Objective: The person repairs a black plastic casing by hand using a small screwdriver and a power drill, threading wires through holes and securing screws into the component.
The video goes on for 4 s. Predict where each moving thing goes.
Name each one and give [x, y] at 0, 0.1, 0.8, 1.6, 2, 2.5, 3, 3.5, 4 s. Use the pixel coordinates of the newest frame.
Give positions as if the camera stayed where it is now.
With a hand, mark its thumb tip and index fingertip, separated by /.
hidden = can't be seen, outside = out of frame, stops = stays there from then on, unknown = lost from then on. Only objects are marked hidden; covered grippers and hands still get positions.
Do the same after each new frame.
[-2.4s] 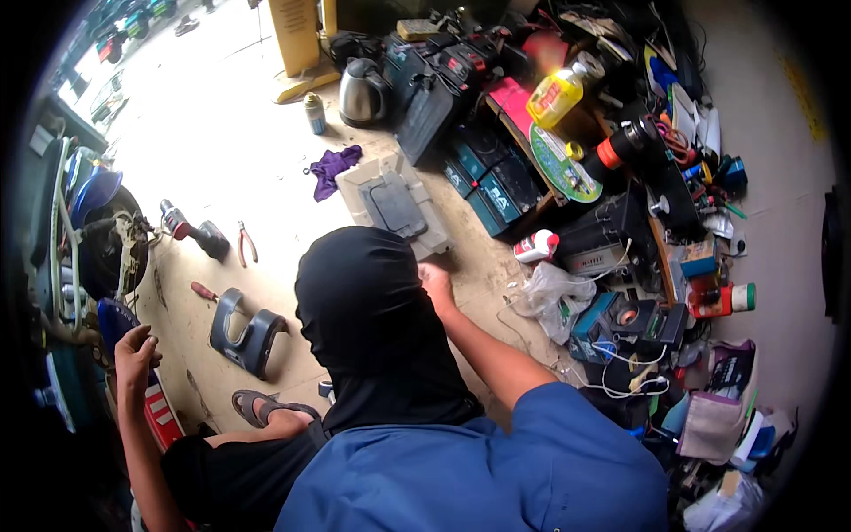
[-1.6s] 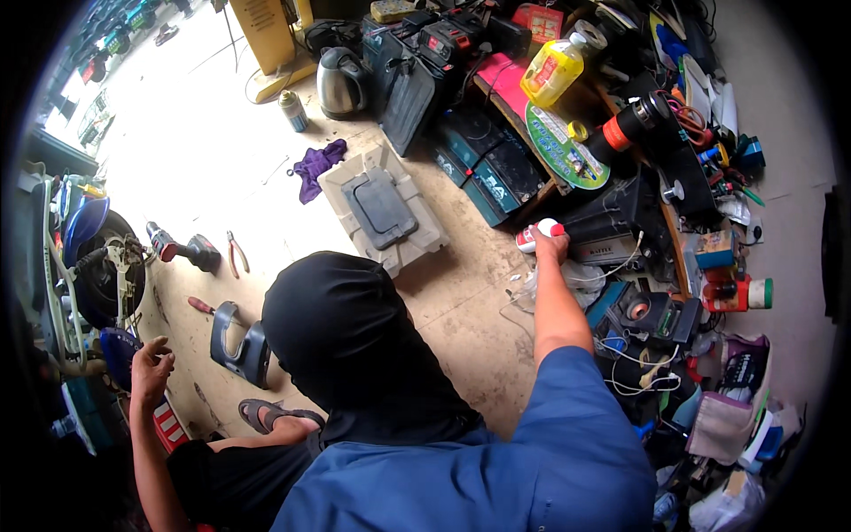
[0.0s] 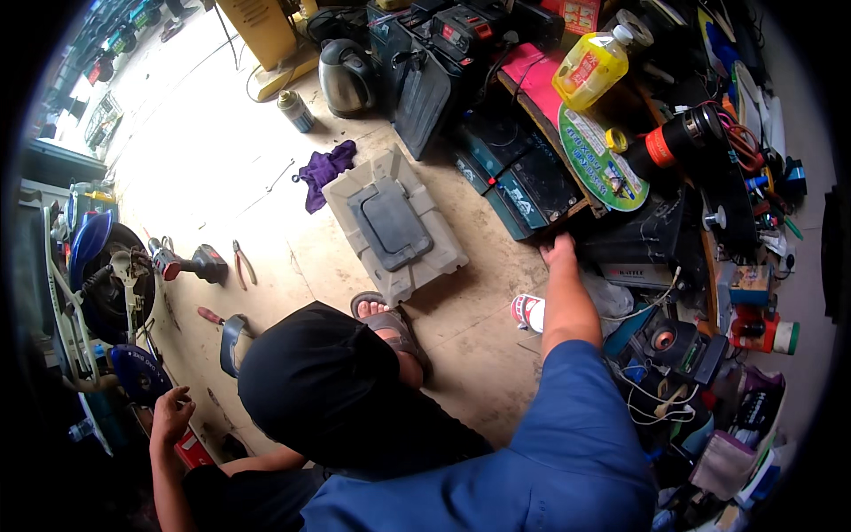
black socket with red and black wires: hidden hidden [571, 248] [249, 348] [279, 505] [281, 461] [242, 459] [262, 472] [261, 463]
left hand: [190, 406]/[186, 389] [192, 408]/[187, 390] [206, 392]/[201, 367] [227, 461]/[213, 438] [266, 503]/[271, 496] [289, 462]/[294, 459] [241, 456]/[244, 458] [275, 484]/[278, 475] [264, 471]/[272, 463]
right hand: [559, 227]/[556, 226] [558, 227]/[555, 226] [554, 254]/[545, 252] [317, 398]/[307, 394] [309, 514]/[300, 512] outside/[491, 528] outside outside [650, 530]/[657, 528]

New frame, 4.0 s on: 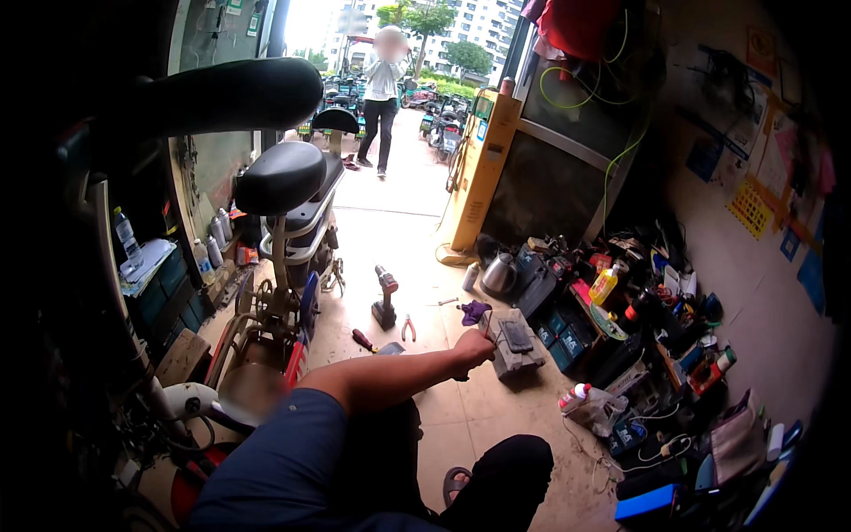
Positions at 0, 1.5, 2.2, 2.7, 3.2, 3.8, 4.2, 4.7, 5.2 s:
black socket with red and black wires: [464, 370] [462, 373] [466, 371] [455, 347] [463, 351] [473, 389] [468, 386] stops
left hand: [492, 351]/[496, 352] [487, 342]/[486, 342] [491, 333]/[484, 342] [481, 327]/[480, 333] [484, 329]/[483, 337] [512, 348]/[503, 364] [500, 347]/[498, 355] [499, 352]/[496, 358] [493, 346]/[494, 349]

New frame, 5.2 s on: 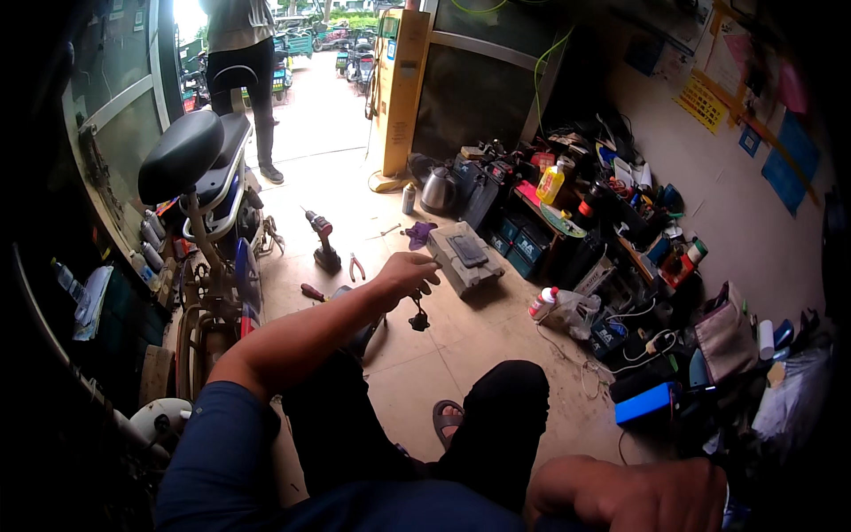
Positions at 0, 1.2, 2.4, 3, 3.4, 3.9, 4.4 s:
black socket with red and black wires: [419, 317] [421, 274] hidden [484, 274] [442, 294] [440, 318] [456, 301]
red-handled pliers: [356, 267] [356, 267] [354, 269] [513, 265] [515, 261] [466, 261] [500, 253]
left hand: [437, 266]/[440, 268] [394, 209]/[408, 207] [355, 276]/[351, 279] [481, 275]/[484, 266] [466, 274]/[470, 270] [466, 304]/[459, 317] [486, 279]/[490, 281]

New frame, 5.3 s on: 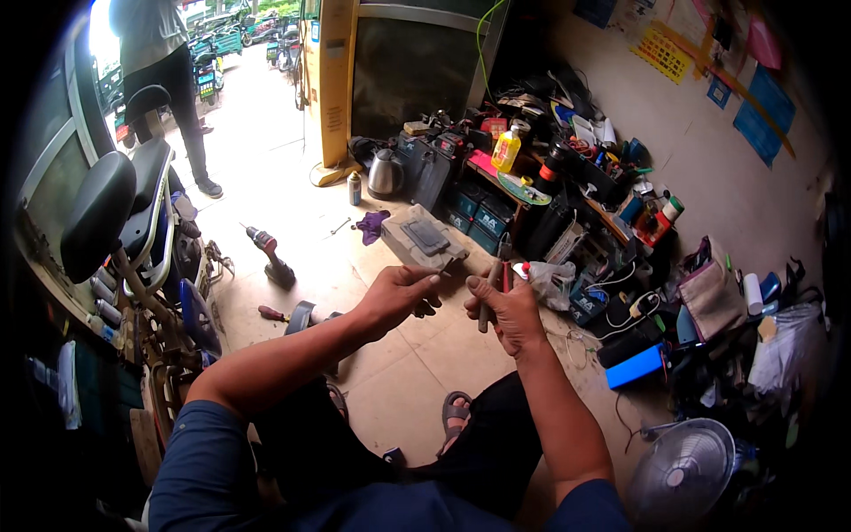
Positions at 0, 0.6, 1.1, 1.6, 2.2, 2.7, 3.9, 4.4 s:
black socket with red and black wires: [425, 301] [416, 276] [420, 271] [428, 275] hidden hidden hidden [454, 274]
red-handled pliers: [496, 277] [441, 251] [438, 261] [442, 264] hidden hidden hidden [460, 249]
left hand: [435, 279]/[443, 279] [420, 257]/[429, 259] [423, 262]/[429, 262] [432, 269]/[436, 268] [435, 274]/[439, 269] [450, 248]/[450, 257] [456, 249]/[454, 253] [464, 252]/[431, 262]
right hand: [474, 279]/[483, 276] [455, 272]/[453, 252] [459, 280]/[453, 255] [456, 279]/[458, 267] [455, 276]/[457, 275] [461, 264]/[472, 266] stops

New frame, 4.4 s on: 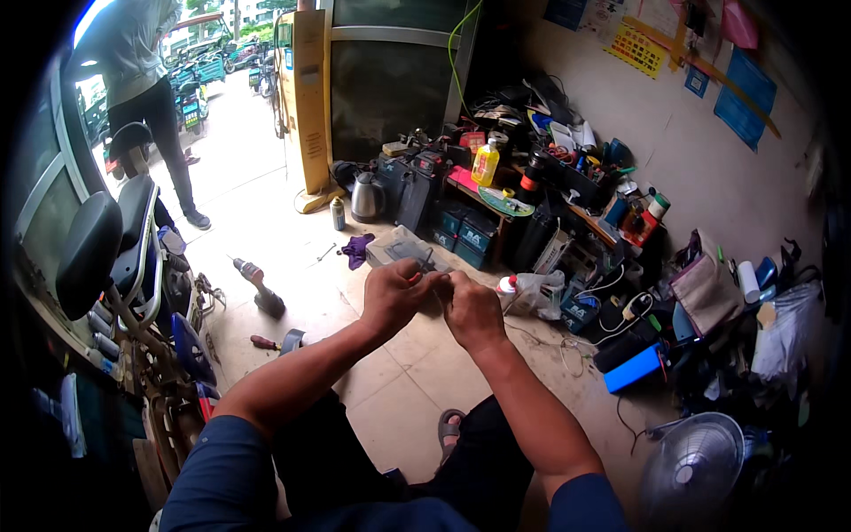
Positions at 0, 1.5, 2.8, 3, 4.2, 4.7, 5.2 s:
black socket with red and black wires: [431, 298] [424, 292] [419, 291] [422, 291] hidden [409, 285] [420, 286]
red-handled pliers: [436, 271] [440, 275] [434, 273] [435, 273] [420, 265] [420, 260] [467, 278]
left hand: [439, 275]/[407, 288] [424, 280]/[433, 277] [422, 270]/[422, 278] [421, 271]/[421, 277] [420, 262]/[422, 266] [415, 251]/[417, 256] [421, 276]/[421, 268]
right hand: [440, 287]/[450, 284] [447, 286]/[455, 278] [435, 281]/[448, 288] [445, 286]/[449, 280] [429, 274]/[440, 277] [425, 269]/[437, 274] [458, 277]/[455, 289]

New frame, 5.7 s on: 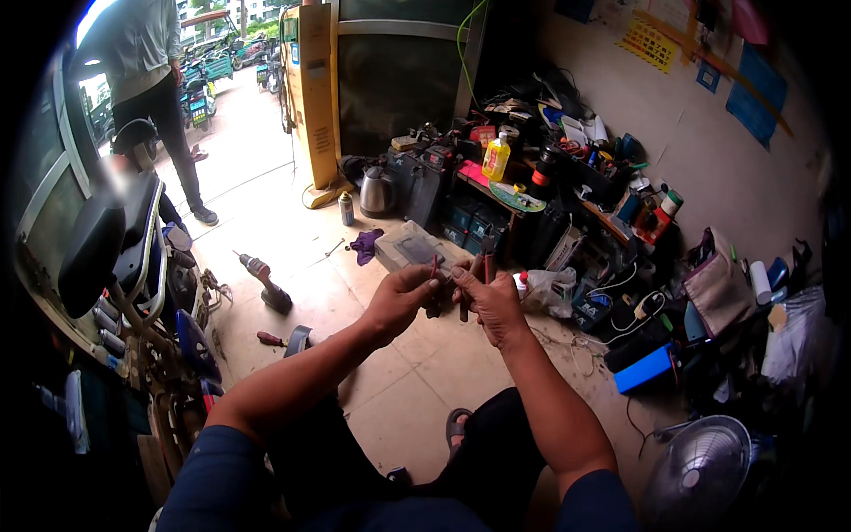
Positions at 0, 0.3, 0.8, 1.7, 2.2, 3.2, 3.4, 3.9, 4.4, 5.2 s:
black socket with red and black wires: [433, 303] [427, 319] [422, 313] [426, 322] [424, 323] [419, 327] [423, 329] [439, 282] [437, 293] [436, 270]
red-handled pliers: [477, 277] [483, 281] [496, 285] [451, 293] [443, 294] [448, 294] [449, 297] [452, 293] [448, 274] [458, 281]
left hand: [435, 280]/[445, 280] [430, 278]/[442, 283] [422, 283]/[434, 283] [435, 296]/[444, 300] [433, 300]/[441, 301] [430, 298]/[439, 297] [429, 298]/[437, 297] [453, 305]/[449, 295] [449, 271]/[431, 277] [450, 274]/[437, 277]
right hand: [457, 267]/[456, 269] [461, 269]/[464, 279] [496, 262]/[491, 275] [464, 306]/[459, 288] [457, 303]/[460, 293] [462, 302]/[456, 282] [460, 302]/[457, 288] [454, 300]/[466, 295] [445, 281]/[460, 285] [449, 283]/[459, 288]

